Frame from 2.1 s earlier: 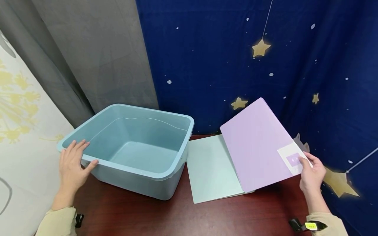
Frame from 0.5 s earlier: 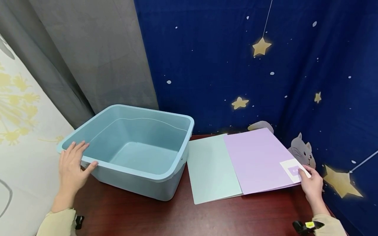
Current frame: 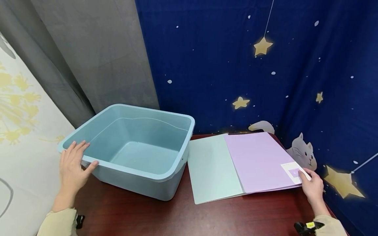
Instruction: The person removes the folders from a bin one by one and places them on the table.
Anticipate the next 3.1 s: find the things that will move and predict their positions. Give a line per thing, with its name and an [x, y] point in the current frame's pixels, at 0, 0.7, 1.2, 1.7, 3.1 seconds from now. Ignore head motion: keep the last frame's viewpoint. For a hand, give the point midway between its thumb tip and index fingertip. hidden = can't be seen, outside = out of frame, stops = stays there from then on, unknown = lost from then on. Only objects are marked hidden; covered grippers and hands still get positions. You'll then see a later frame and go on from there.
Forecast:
left hand: [90, 153] [90, 152] [90, 152] [89, 150] [161, 140]
right hand: [301, 171] [299, 169] [294, 162] [289, 159] [277, 158]

